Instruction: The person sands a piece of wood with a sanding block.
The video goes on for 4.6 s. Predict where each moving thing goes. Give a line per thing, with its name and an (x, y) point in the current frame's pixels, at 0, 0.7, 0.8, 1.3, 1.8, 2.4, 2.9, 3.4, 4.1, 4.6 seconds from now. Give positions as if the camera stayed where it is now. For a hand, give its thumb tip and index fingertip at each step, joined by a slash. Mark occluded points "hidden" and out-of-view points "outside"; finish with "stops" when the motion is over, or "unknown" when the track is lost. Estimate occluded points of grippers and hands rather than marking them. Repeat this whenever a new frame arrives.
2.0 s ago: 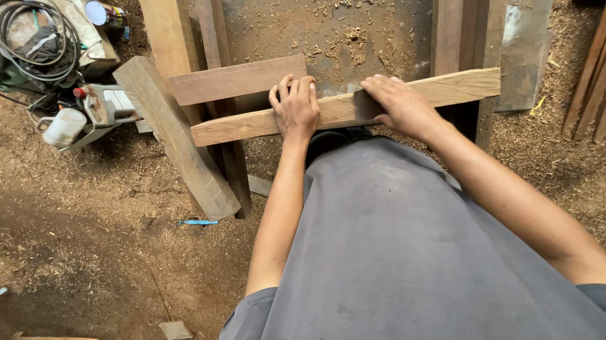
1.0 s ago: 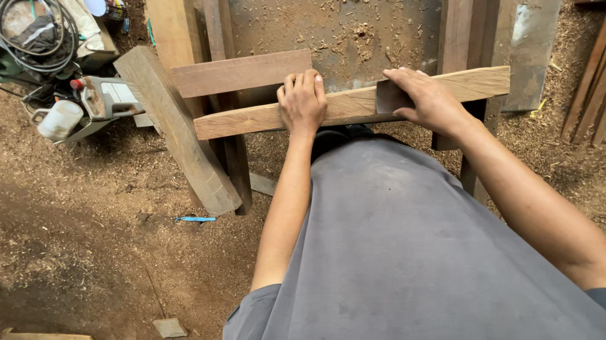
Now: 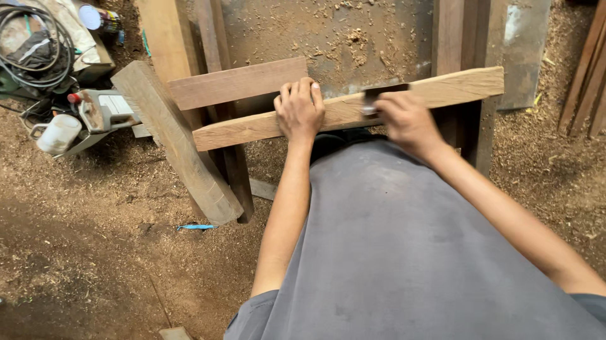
long light-brown wooden plank: (350, 110) (360, 108) (360, 108) (357, 109) (353, 114) (345, 109) (343, 106) (340, 104) (338, 102) (332, 114)
dark folded sandpaper: (383, 99) (475, 81) (427, 92) (392, 103) (343, 117) (383, 100) (389, 93) (361, 107) (344, 103) (344, 113)
left hand: (314, 85)/(311, 85) (365, 124)/(374, 88) (365, 123)/(374, 88) (367, 123)/(372, 88) (323, 133)/(320, 102) (322, 130)/(314, 100) (326, 126)/(308, 103) (324, 122)/(306, 102) (319, 122)/(305, 99) (306, 146)/(293, 104)
right hand: (383, 115)/(380, 107) (470, 96)/(467, 91) (431, 113)/(422, 99) (405, 118)/(398, 110) (351, 134)/(342, 129) (386, 113)/(379, 107) (393, 106)/(388, 102) (363, 124)/(362, 119) (344, 119)/(350, 118) (344, 129)/(340, 122)

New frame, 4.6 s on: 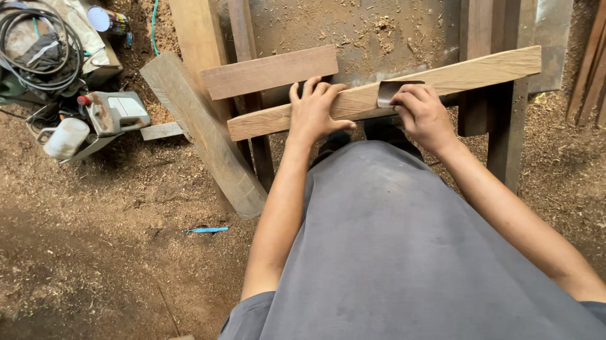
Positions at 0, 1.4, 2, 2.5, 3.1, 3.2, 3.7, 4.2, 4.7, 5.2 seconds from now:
long light-brown wooden plank: (383, 94) (381, 95) (384, 96) (385, 95) (384, 94) (385, 94) (387, 91) (396, 92) (403, 92) (402, 91)
dark folded sandpaper: (398, 93) (365, 95) (408, 82) (409, 82) (366, 96) (375, 94) (389, 85) (427, 88) (460, 73) (474, 61)
left hand: (353, 128)/(342, 85) (336, 118)/(330, 94) (336, 122)/(332, 94) (338, 120)/(332, 95) (337, 120)/(331, 93) (337, 120)/(332, 93) (355, 112)/(341, 87) (365, 75)/(358, 78) (367, 74)/(360, 83) (368, 73)/(361, 82)
right hand: (396, 109)/(393, 102) (367, 113)/(365, 103) (403, 98)/(402, 90) (408, 96)/(405, 88) (375, 111)/(372, 103) (380, 107)/(377, 99) (391, 101)/(389, 95) (432, 102)/(429, 96) (461, 87)/(459, 80) (476, 73)/(473, 67)

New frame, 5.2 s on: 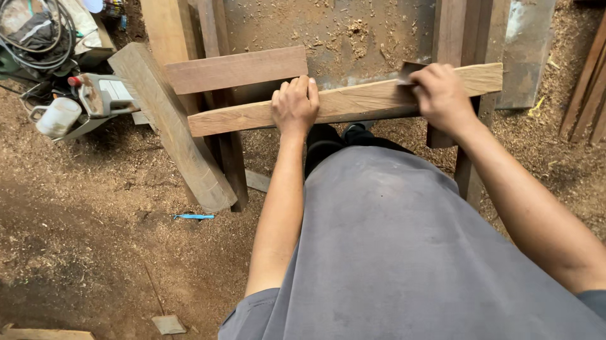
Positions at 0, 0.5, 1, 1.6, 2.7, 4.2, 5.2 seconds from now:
long light-brown wooden plank: (347, 100) (347, 101) (344, 99) (340, 98) (326, 107) (312, 108) (325, 113)
dark folded sandpaper: (414, 74) (406, 78) (398, 78) (361, 98) (397, 87) (265, 101) (319, 110)
left hand: (310, 81)/(307, 88) (312, 81)/(308, 88) (309, 81)/(305, 88) (306, 80)/(302, 87) (299, 116)/(288, 103) (230, 101)/(238, 93) (270, 103)/(261, 79)
right hand: (416, 86)/(413, 80) (406, 89)/(404, 84) (402, 90)/(398, 83) (372, 110)/(362, 104) (399, 97)/(399, 92) (270, 113)/(265, 107) (326, 127)/(320, 120)

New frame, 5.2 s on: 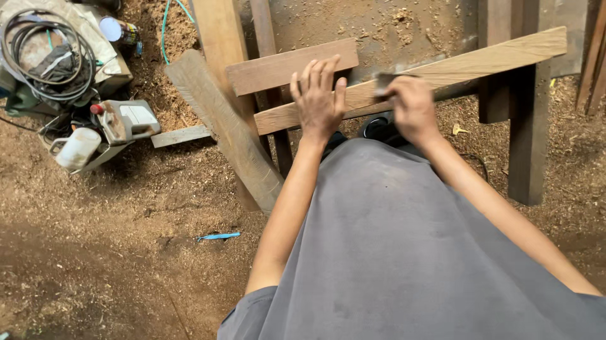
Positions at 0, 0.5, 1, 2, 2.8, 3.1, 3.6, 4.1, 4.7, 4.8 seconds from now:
long light-brown wooden plank: (405, 82) (414, 79) (420, 76) (420, 75) (422, 75) (422, 74) (423, 75) (423, 75) (418, 76) (418, 77)
dark folded sandpaper: (390, 84) (433, 74) (471, 64) (532, 40) (494, 56) (470, 64) (475, 63) (480, 61) (538, 35) (510, 47)
left hand: (344, 80)/(335, 57) (407, 106)/(408, 50) (399, 101)/(412, 51) (409, 86)/(426, 54) (407, 86)/(426, 56) (405, 85)/(425, 54) (404, 89)/(423, 58) (406, 91)/(424, 59) stops
right hand: (397, 101)/(392, 94) (443, 90)/(440, 82) (476, 76)/(475, 70) (529, 54)/(531, 48) (496, 66)/(493, 60) (476, 79)/(472, 73) (482, 81)/(476, 70) (484, 75)/(482, 66) (531, 53)/(532, 47) (507, 61)/(505, 56)

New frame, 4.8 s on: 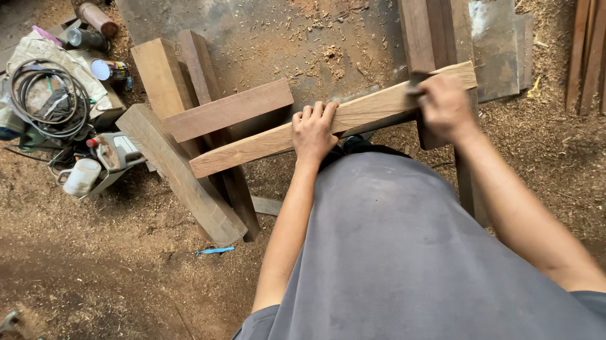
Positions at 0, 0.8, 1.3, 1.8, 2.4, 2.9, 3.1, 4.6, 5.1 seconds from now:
long light-brown wooden plank: (337, 118) (341, 116) (340, 114) (328, 116) (317, 115) (316, 112) (316, 112) (318, 114) (330, 119)
dark folded sandpaper: (421, 83) (450, 87) (437, 75) (407, 72) (318, 107) (336, 95) (278, 122) (298, 120) (346, 116)
left hand: (326, 132)/(334, 104) (330, 134)/(337, 104) (330, 130)/(335, 103) (300, 150)/(267, 111) (272, 147)/(254, 124) (272, 143)/(253, 120) (271, 144)/(253, 121) (265, 145)/(255, 124) (328, 145)/(314, 101)
right hand: (421, 96)/(419, 92) (450, 103)/(446, 95) (441, 86)/(440, 86) (412, 87)/(409, 84) (325, 118)/(320, 114) (338, 101)/(339, 99) (291, 132)/(289, 127) (313, 133)/(306, 128) (356, 130)/(352, 123)

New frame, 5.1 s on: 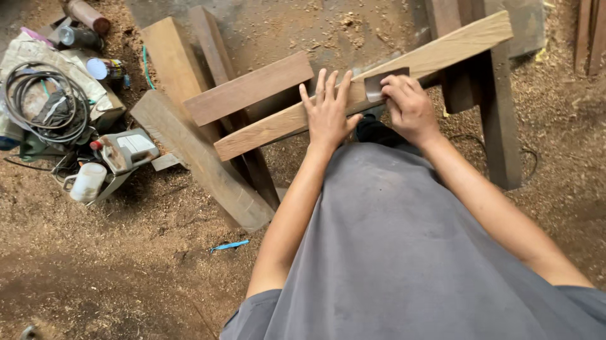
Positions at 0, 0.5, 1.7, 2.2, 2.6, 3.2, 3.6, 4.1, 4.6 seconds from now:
long light-brown wooden plank: (364, 90) (373, 81) (373, 76) (366, 86) (361, 85) (357, 91) (352, 90) stops
dark folded sandpaper: (383, 84) (403, 70) (425, 45) (430, 54) (415, 53) (349, 78) (366, 67) (329, 82) (317, 94)
left hand: (361, 119)/(348, 71) (360, 103)/(354, 71) (383, 109)/(357, 50) (376, 108)/(369, 56) (384, 112)/(353, 60) (315, 101)/(306, 79) (310, 97)/(303, 78) (306, 99)/(302, 80) (303, 102)/(299, 81)
right hand: (394, 97)/(390, 90) (409, 88)/(406, 81) (428, 56)/(424, 51) (436, 66)/(431, 60) (417, 64)/(416, 59) (357, 90)/(355, 85) (373, 77)/(368, 71) (337, 94)/(331, 90) (331, 100)/(324, 95)

